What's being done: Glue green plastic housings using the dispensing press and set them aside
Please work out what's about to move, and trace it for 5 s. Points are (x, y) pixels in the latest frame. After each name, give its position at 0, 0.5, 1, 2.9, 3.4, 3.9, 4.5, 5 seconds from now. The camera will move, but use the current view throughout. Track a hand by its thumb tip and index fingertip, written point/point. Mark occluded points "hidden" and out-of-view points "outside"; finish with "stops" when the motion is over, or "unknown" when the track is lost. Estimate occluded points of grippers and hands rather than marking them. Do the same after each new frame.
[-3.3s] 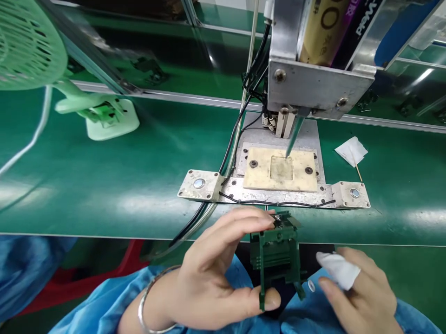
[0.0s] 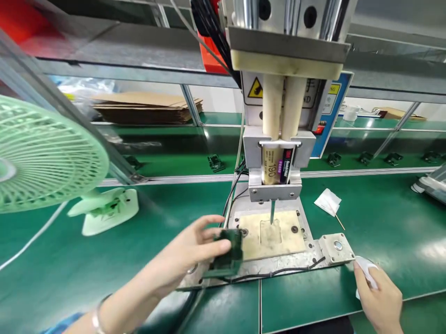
green plastic housing: (227, 252) (272, 228) stops
white wiping cloth: (365, 273) (366, 273) (360, 255) (346, 246) (345, 246) (342, 244) (344, 249) (345, 247)
left hand: (228, 237)/(221, 220) (279, 236)/(270, 211) unknown
right hand: (359, 266)/(357, 272) (358, 265)/(357, 276) (348, 242)/(353, 254) (335, 233)/(336, 236) (334, 232)/(334, 236) (333, 232)/(330, 233) stops

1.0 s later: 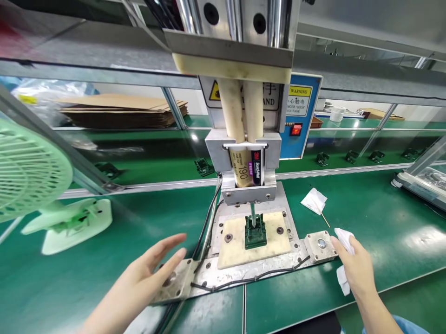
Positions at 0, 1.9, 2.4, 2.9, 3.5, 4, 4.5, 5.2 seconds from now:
green plastic housing: (255, 233) (255, 233) (255, 233) (255, 233) (255, 233) (255, 233) (255, 233) (253, 247)
white wiping cloth: (344, 252) (331, 245) (330, 244) (327, 242) (329, 248) (331, 246) (336, 250) (335, 248)
right hand: (332, 240)/(338, 251) (320, 232)/(322, 235) (319, 231)/(320, 235) (318, 231)/(316, 233) (322, 235)/(319, 234) (321, 233)/(320, 231) (325, 239)/(329, 239) (324, 235)/(326, 235)

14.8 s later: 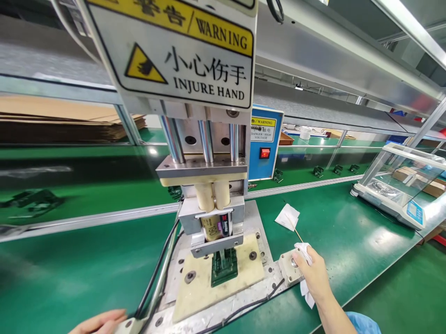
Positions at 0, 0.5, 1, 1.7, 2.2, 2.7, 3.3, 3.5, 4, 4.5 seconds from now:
green plastic housing: (224, 266) (224, 266) (224, 266) (224, 266) (226, 266) outside outside outside outside outside
white wiping cloth: (305, 264) (304, 265) (307, 265) (308, 267) (307, 266) (315, 259) outside outside outside hidden
right hand: (294, 253)/(294, 253) (294, 253)/(294, 253) (296, 254)/(298, 251) (297, 257)/(299, 257) (297, 256)/(299, 255) (307, 256)/(309, 257) unknown

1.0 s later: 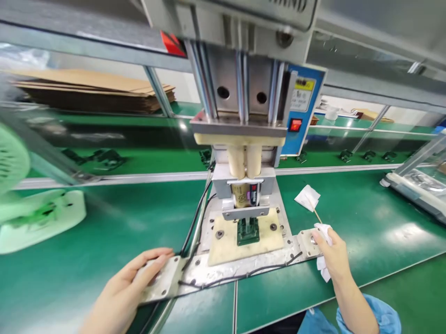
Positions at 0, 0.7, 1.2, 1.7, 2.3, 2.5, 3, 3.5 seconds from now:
green plastic housing: (247, 231) (247, 231) (248, 230) outside outside outside outside outside
white wiping cloth: (323, 243) (323, 245) (323, 244) (332, 239) outside outside outside hidden
right hand: (314, 232)/(314, 230) (314, 234)/(314, 235) (314, 234)/(315, 233) (325, 236)/(325, 236) unknown

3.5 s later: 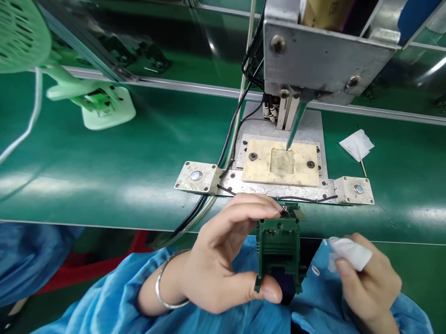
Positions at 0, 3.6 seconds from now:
left hand: (285, 302)/(281, 215) (232, 159)/(227, 139)

